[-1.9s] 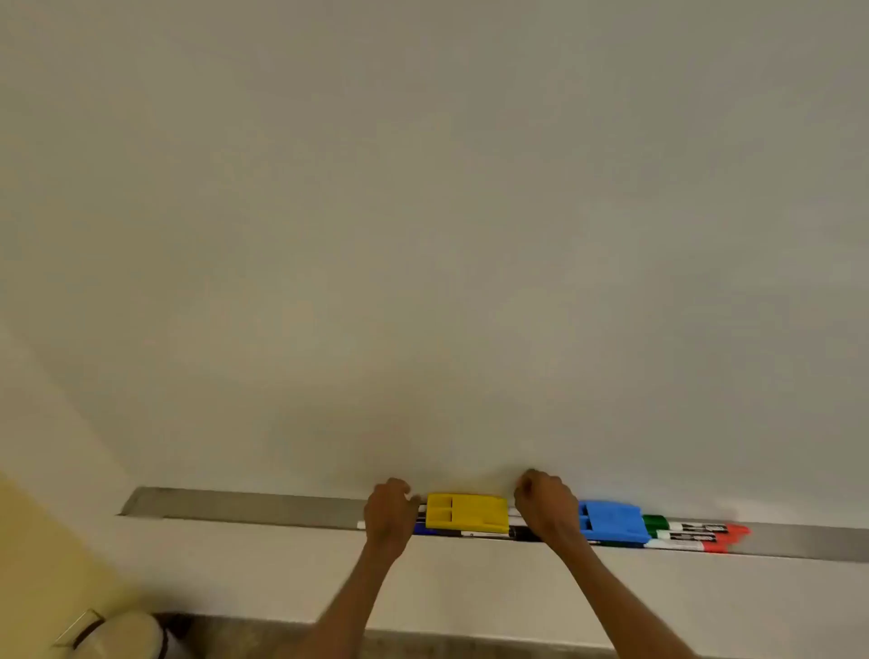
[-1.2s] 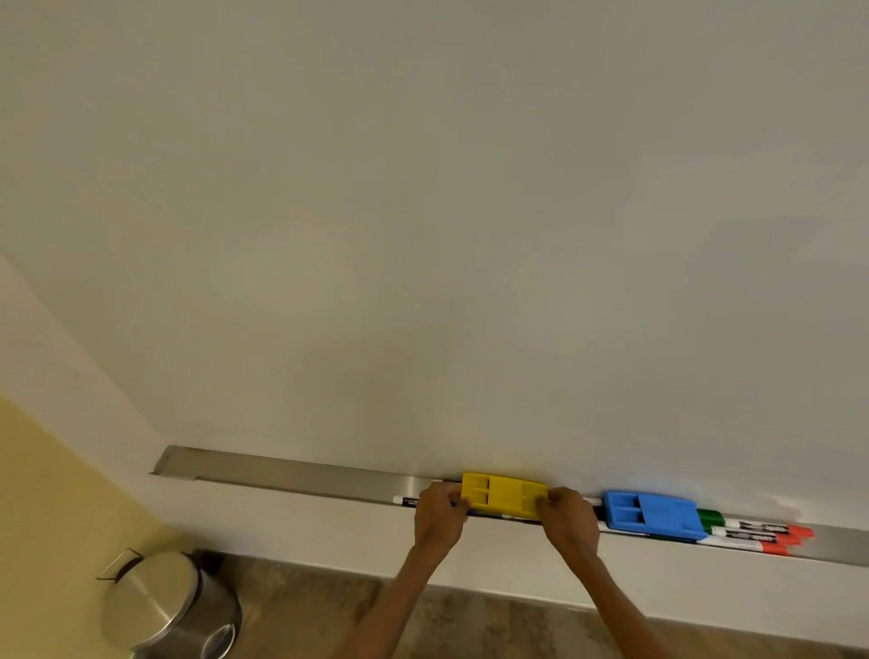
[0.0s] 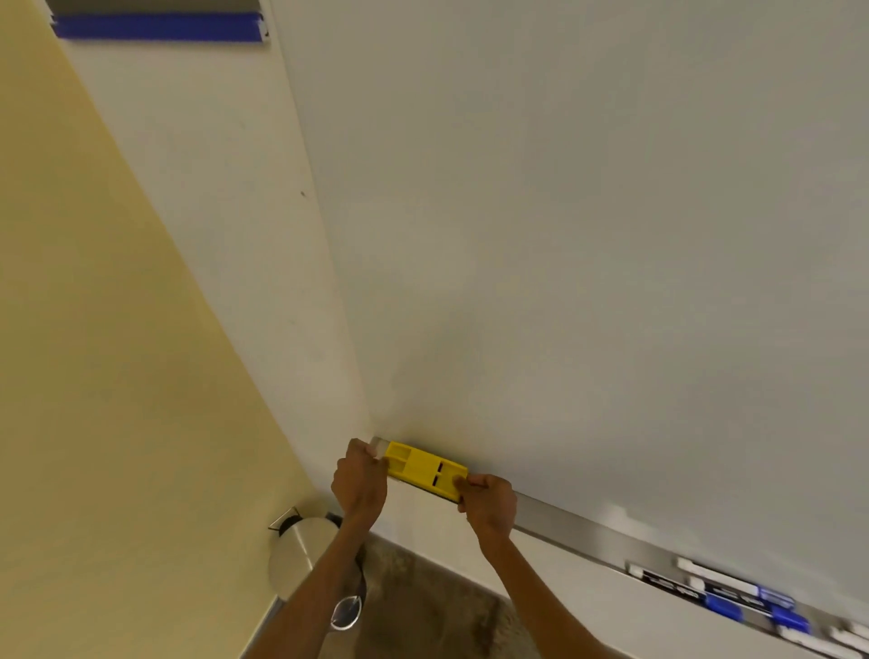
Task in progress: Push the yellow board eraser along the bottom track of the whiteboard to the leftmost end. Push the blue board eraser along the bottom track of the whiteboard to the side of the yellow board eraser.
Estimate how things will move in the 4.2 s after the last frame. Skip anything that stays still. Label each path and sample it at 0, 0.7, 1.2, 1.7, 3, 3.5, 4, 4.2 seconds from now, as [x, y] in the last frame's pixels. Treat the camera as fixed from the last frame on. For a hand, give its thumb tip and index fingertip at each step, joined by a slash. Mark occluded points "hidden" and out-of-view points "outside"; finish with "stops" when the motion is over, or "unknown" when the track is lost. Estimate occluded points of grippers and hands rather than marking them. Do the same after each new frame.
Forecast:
yellow board eraser: [425, 470] [413, 465] [411, 460] [399, 456] stops
blue board eraser: outside outside outside outside outside outside [706, 576] [619, 540]
left hand: [380, 463]/[374, 459] [371, 446]/[364, 451] [422, 478]/[413, 469] [591, 551]/[577, 532] outside outside [691, 576]/[675, 563] [597, 540]/[564, 520]
right hand: [459, 477]/[460, 491] [443, 471]/[441, 481] [517, 499]/[508, 502] [749, 593]/[736, 591] outside outside [794, 629]/[785, 638] [686, 580]/[679, 593]

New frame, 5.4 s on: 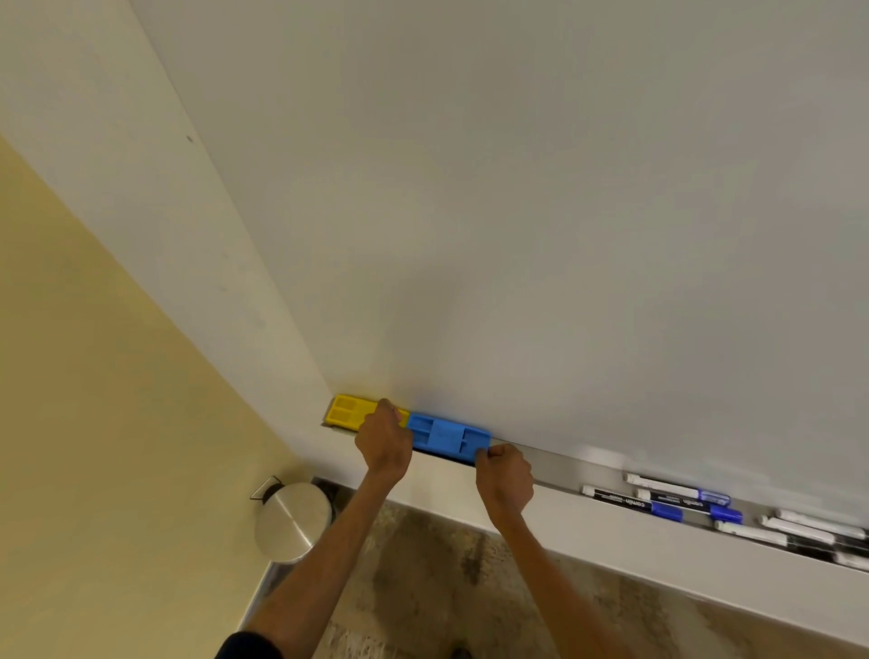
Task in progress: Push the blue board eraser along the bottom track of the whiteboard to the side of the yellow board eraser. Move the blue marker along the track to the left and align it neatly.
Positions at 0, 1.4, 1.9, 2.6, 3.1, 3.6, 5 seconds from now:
blue-capped marker: [631, 503] [639, 504] [629, 503] [615, 482] [613, 469] [547, 477] [497, 434]
blue-capped marker: [687, 504] [687, 504] [687, 504] [667, 503] [682, 480] [655, 495] [531, 476]
blue-capped marker: [678, 489] [678, 489] [678, 489] [678, 489] [676, 490] [654, 486] [534, 471]
left hand: [402, 433]/[396, 422] [646, 504]/[641, 493] [633, 503]/[636, 495] [618, 503]/[628, 482] [610, 495]/[626, 470] [548, 499]/[560, 481] [487, 443]/[501, 428]
right hand: [482, 450]/[481, 465] [730, 517]/[711, 503] [724, 511]/[706, 501] [703, 517]/[683, 496] [717, 508]/[693, 483] [692, 515]/[674, 497] [531, 478]/[533, 465]

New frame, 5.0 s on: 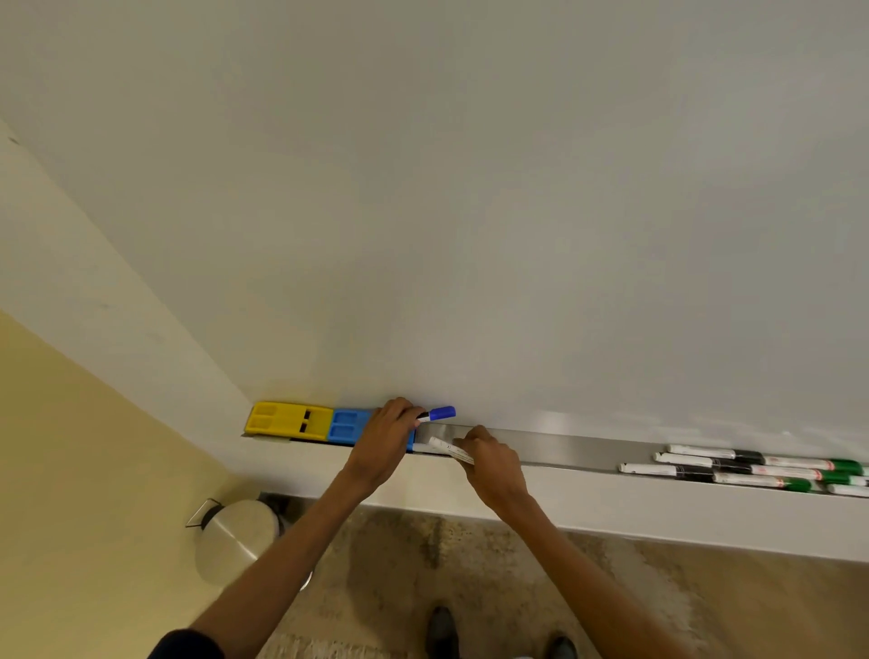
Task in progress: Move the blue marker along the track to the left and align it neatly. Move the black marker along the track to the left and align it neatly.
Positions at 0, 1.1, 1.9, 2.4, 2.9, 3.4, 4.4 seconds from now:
blue-capped marker: [421, 417] [460, 444] [449, 440] stops
blue-capped marker: [459, 447] [494, 429] [439, 428] [457, 431] stops
black-capped marker: [665, 470] [665, 470] [665, 470] [665, 470] [665, 470] [661, 469] [648, 467]
left hand: [409, 428]/[421, 411] [451, 447]/[460, 425] [399, 436]/[405, 426] [436, 442]/[441, 425] [560, 452]/[562, 439] [676, 472]/[681, 470] [677, 471]/[679, 464]
right hand: [454, 454]/[457, 442] [507, 456]/[500, 431] [459, 460]/[450, 432] [482, 459]/[476, 432] [618, 472]/[609, 461] [729, 487]/[718, 480] [742, 476]/[733, 471]

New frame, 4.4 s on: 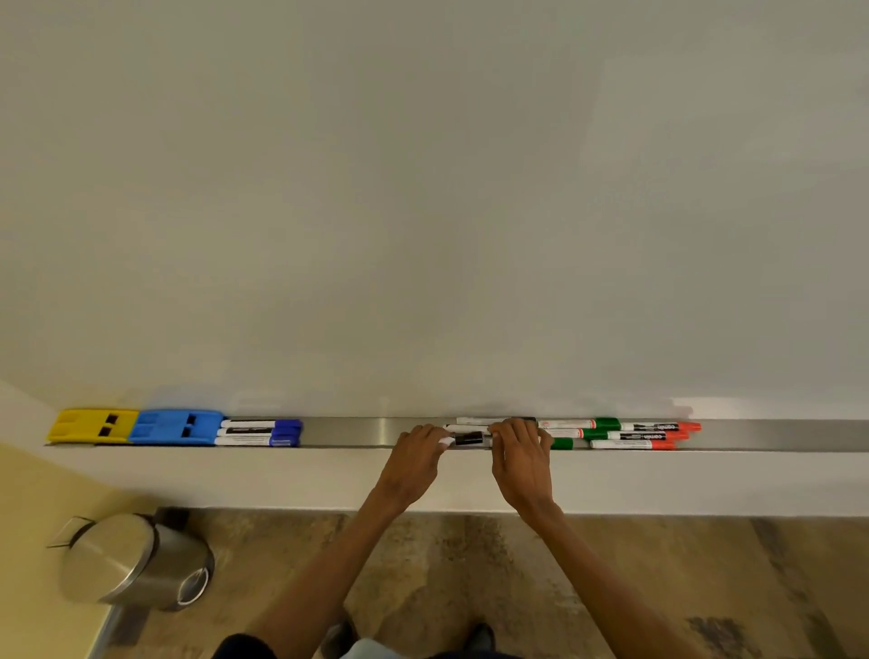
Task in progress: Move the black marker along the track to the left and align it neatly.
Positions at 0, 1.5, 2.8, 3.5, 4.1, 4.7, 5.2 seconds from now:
black-capped marker: [447, 440] [404, 433] [229, 433] [350, 424] [351, 436] [333, 433] [333, 433]
black-capped marker: hidden [471, 431] [324, 441] [333, 442] stops
black-capped marker: [489, 421] [474, 425] [324, 433] [404, 431] [401, 428] [332, 419] [323, 423]
left hand: [440, 439]/[449, 433] [398, 437]/[406, 437] [207, 444]/[215, 428] [323, 428]/[340, 415] [316, 436]/[338, 416] [256, 450]/[259, 423] [241, 442]/[250, 422]
right hand: [501, 439]/[494, 435] [499, 438]/[487, 426] [326, 438]/[324, 436] [398, 430]/[403, 434] [401, 431]/[402, 430] [345, 439]/[333, 415] [335, 448]/[324, 423]

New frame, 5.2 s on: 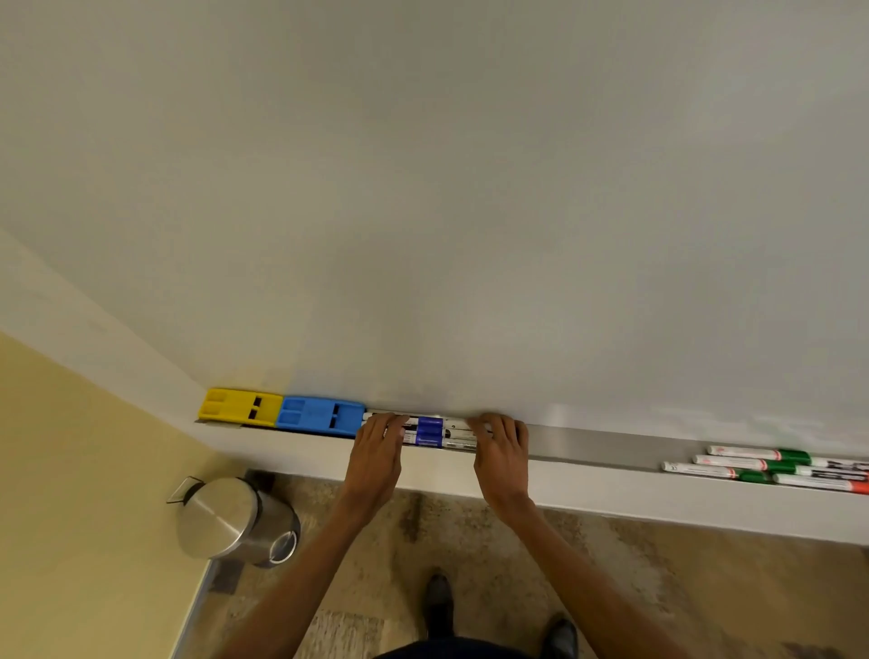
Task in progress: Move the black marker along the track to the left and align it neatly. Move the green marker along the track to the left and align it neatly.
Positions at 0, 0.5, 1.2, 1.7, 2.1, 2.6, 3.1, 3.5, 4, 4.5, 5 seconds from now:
green-capped marker: [716, 472] [716, 472] [716, 472] [723, 468] [709, 468] [679, 440] [663, 441] [660, 440] [591, 435] [476, 432] [465, 428]
green-capped marker: [744, 463] [744, 463] [744, 463] [744, 463] [744, 463] [723, 457] [711, 457] [722, 454] [676, 444] [561, 442] [549, 449]
green-capped marker: [759, 454] [759, 454] [759, 454] [759, 454] [759, 454] [759, 454] [759, 454] [760, 452] [685, 438] [667, 437] [649, 436]
left hand: [394, 440]/[402, 419] [452, 429]/[460, 410] [702, 476]/[703, 474] [749, 480]/[748, 461] [741, 475]/[736, 461] [697, 450]/[710, 435] [683, 449]/[693, 432] [683, 446]/[691, 432] [579, 461]/[619, 418] [481, 445]/[489, 428] [466, 438]/[474, 423]
right hand: [485, 453]/[474, 426] [523, 444]/[515, 427] [766, 489]/[754, 477] [829, 516]/[815, 503] [820, 501]/[806, 492] [764, 474]/[750, 457] [762, 476]/[741, 454] [752, 467]/[745, 450] [711, 457]/[698, 441] [582, 448]/[571, 433] [561, 451]/[555, 442]

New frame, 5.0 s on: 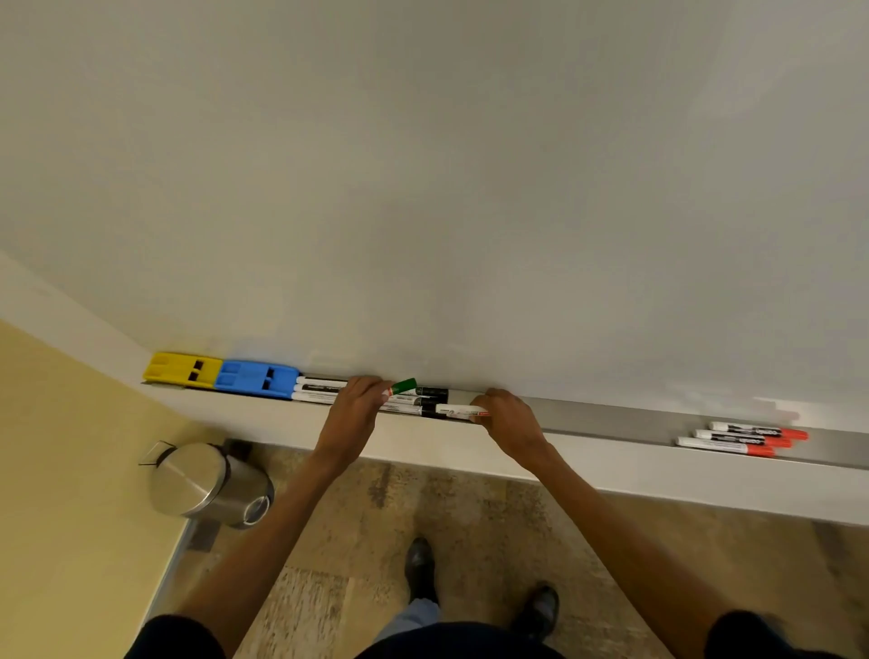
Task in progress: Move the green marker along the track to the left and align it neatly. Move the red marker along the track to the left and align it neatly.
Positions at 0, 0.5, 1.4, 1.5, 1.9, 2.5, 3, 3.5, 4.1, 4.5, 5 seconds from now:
green-capped marker: [388, 391] [471, 386] [499, 410] [498, 409] [480, 409] stops
green-capped marker: [467, 412] [487, 419] stops
green-capped marker: [550, 398] [531, 396] [566, 409] [557, 402] [500, 392] [475, 398] [484, 399] stops
red-capped marker: [726, 446] [726, 446] [726, 446] [726, 446] [726, 446] [726, 446] [726, 446] [726, 446] [725, 446] [722, 445] [698, 437]
left hand: [379, 398]/[389, 385] [460, 391]/[474, 379] [477, 416]/[505, 398] [471, 415]/[500, 393] [427, 404]/[438, 381] [404, 406]/[412, 390] [436, 400]/[445, 389] [616, 426]/[621, 417] [737, 450]/[738, 441] [740, 454]/[742, 438] [709, 443]/[714, 431]
right hand: [474, 413]/[473, 405] [539, 404]/[539, 405] [574, 421]/[574, 412] [567, 416]/[565, 407] [521, 406]/[513, 390] [506, 424]/[489, 398] [517, 427]/[505, 399] [675, 443]/[664, 420] [781, 461]/[768, 444] [790, 456]/[777, 441] [767, 451]/[756, 436]

